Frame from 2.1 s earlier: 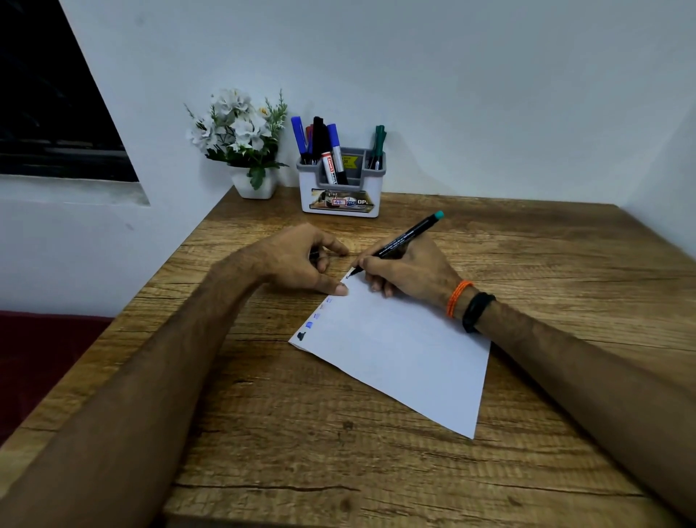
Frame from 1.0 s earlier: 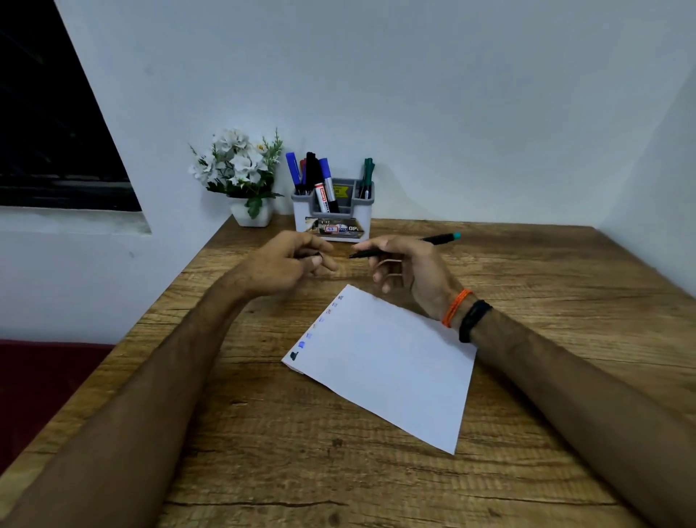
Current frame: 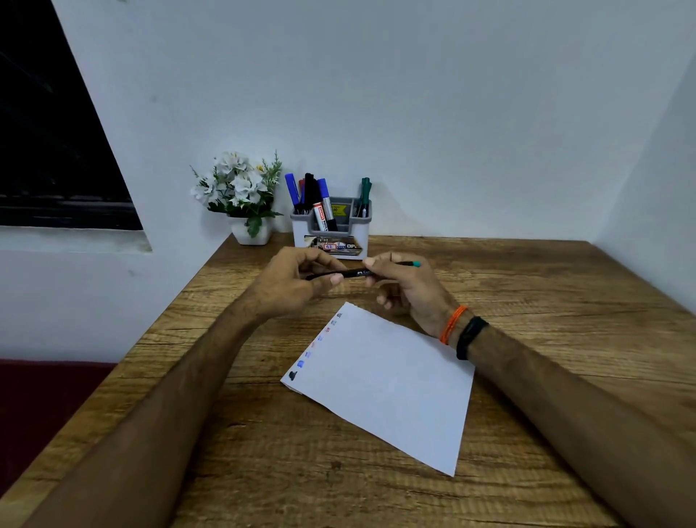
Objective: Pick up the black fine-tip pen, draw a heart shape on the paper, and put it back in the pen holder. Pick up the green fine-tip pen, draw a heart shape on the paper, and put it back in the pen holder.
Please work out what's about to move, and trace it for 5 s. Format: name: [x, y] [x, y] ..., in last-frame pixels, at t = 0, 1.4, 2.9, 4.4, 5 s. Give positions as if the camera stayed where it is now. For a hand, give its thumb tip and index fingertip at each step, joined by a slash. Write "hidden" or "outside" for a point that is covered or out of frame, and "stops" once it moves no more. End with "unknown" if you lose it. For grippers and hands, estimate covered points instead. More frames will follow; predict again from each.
black fine-tip pen: [363, 271] [347, 267] [300, 197] stops
green fine-tip pen: [363, 198] [363, 198] [363, 198] [361, 182] [374, 259]
left hand: [341, 280]/[343, 271] [343, 248]/[315, 226] [314, 275]/[296, 266] [340, 272]/[333, 261] [343, 236]/[345, 222]
right hand: [366, 259]/[363, 268] [346, 280]/[354, 207] [301, 200]/[292, 172] [358, 169]/[368, 173] [356, 233]/[349, 243]

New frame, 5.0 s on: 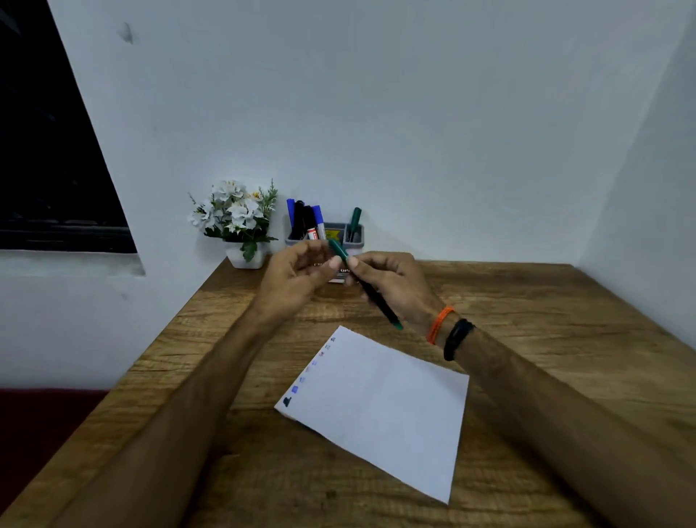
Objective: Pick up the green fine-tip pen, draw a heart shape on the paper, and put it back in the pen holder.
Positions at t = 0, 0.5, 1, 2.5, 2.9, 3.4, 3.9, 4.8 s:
green fine-tip pen: [367, 285] [356, 284] [362, 289] [382, 306] stops
left hand: [336, 263]/[338, 249] [324, 282]/[324, 277] [350, 296]/[345, 311] [340, 347]/[334, 313] stops
right hand: [349, 260]/[342, 269] [363, 292]/[361, 284] [351, 283]/[351, 294] [355, 318]/[347, 325] stops

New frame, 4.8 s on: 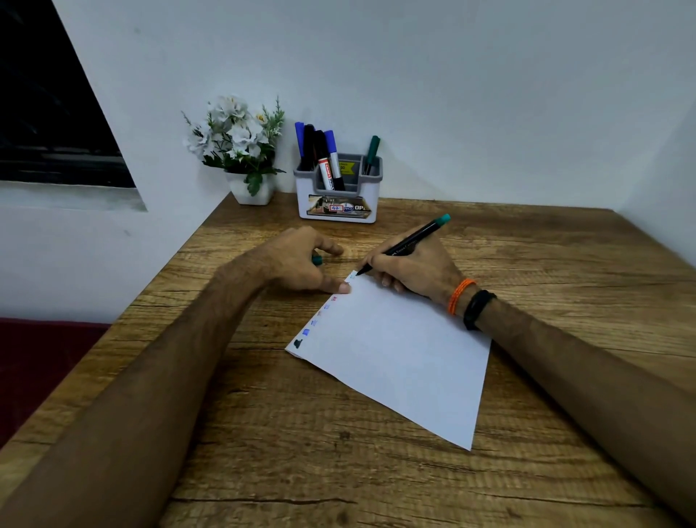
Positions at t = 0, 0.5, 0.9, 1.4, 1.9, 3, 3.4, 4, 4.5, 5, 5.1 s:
green fine-tip pen: [403, 244] [402, 244] [404, 242] [414, 222] [379, 225] [361, 225] [355, 223] [358, 218] [326, 138] [306, 132] [305, 154]
left hand: [352, 285]/[346, 248] [351, 286]/[346, 249] [353, 286]/[346, 248] [332, 237]/[342, 232] [340, 232]/[346, 225] [336, 221]/[337, 220] [344, 209]/[324, 181] [349, 197]/[325, 174] [316, 237]/[298, 226] stops
right hand: [375, 260]/[367, 265] [375, 258]/[365, 264] [375, 254]/[367, 260] [376, 221]/[381, 223] [393, 216]/[368, 218] [375, 223]/[371, 227] [363, 241]/[367, 201] [356, 236]/[359, 145] [324, 155]/[335, 68] [311, 146]/[305, 82] [314, 160]/[300, 119]

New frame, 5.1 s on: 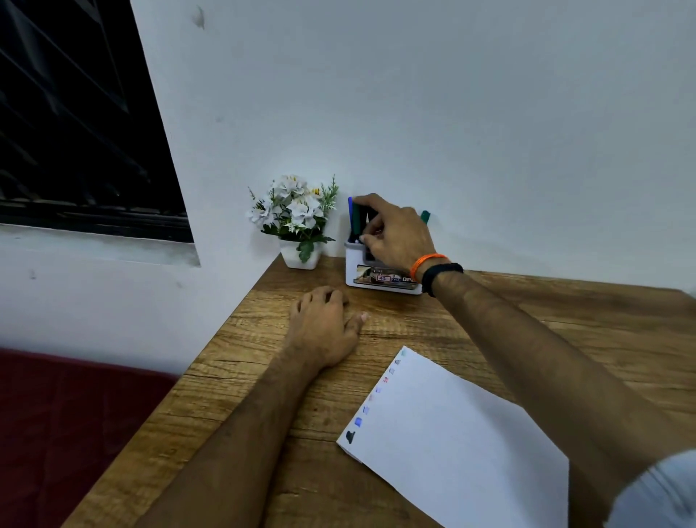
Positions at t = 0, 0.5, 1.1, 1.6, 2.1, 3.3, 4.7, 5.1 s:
green fine-tip pen: [424, 219] [424, 219] [421, 230] [414, 224] [430, 249] [426, 303] [470, 332] [459, 330]
left hand: [364, 311]/[345, 296] [369, 309]/[352, 295] [389, 312]/[381, 296] [388, 313]/[381, 295] [410, 287]/[398, 271] [411, 317]/[409, 319] [408, 382]/[406, 343] [408, 387]/[406, 342]
right hand: [366, 235]/[356, 197] [403, 231]/[402, 205] [418, 225]/[429, 230] [410, 217]/[418, 213] [425, 214]/[431, 209] [423, 289]/[423, 303] [444, 323]/[421, 337] [423, 343]/[415, 347]

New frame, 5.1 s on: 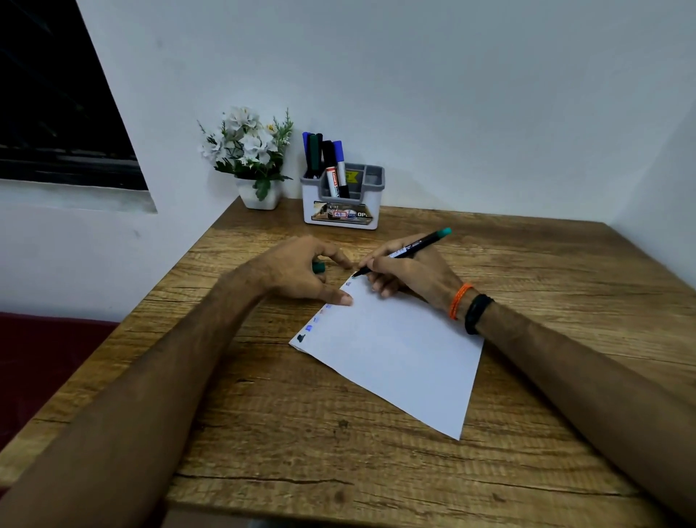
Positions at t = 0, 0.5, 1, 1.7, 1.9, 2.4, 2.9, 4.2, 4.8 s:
green fine-tip pen: [402, 251] [405, 250] [401, 253] [401, 253] [401, 255] [403, 254] [415, 240] [402, 255] [403, 253]
left hand: [355, 300]/[356, 266] [353, 284]/[354, 259] [354, 285]/[354, 259] [354, 284]/[354, 258] [354, 285]/[354, 259] [354, 285]/[355, 259] [350, 268]/[349, 257] [344, 290]/[341, 256] [343, 288]/[341, 256]
right hand: [370, 264]/[364, 269] [375, 266]/[368, 270] [371, 266]/[365, 272] [371, 267]/[365, 273] [371, 268]/[365, 274] [373, 268]/[366, 273] [381, 247]/[371, 252] [371, 266]/[369, 273] [375, 264]/[372, 270]

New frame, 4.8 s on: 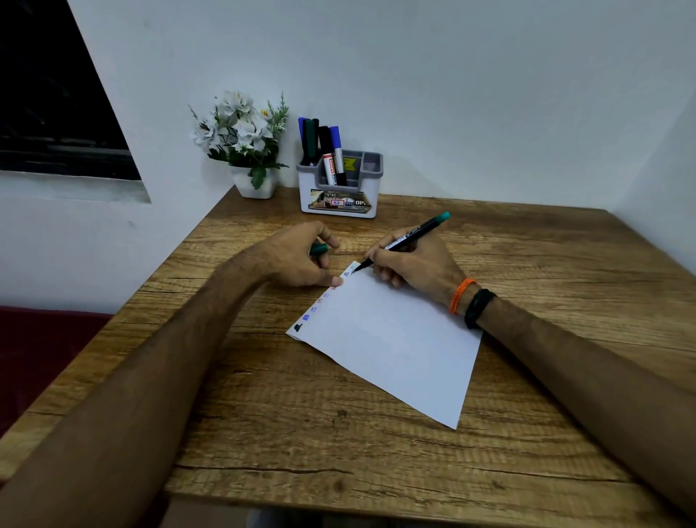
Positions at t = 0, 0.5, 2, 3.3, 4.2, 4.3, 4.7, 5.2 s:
green fine-tip pen: [402, 242] [408, 237] [365, 216] [358, 199] [305, 124] [301, 142] stops
left hand: [342, 278]/[339, 246] [342, 279]/[340, 247] [340, 210]/[339, 216] [348, 199]/[319, 176] [317, 236]/[301, 223] [318, 235]/[301, 223] [317, 236]/[301, 222] [317, 238]/[300, 231]
right hand: [374, 254]/[371, 260] [376, 248]/[375, 252] [385, 212]/[380, 216] [351, 222]/[364, 124] [305, 149]/[311, 80] [305, 151]/[304, 112] [317, 153]/[312, 111] [348, 264]/[339, 257]

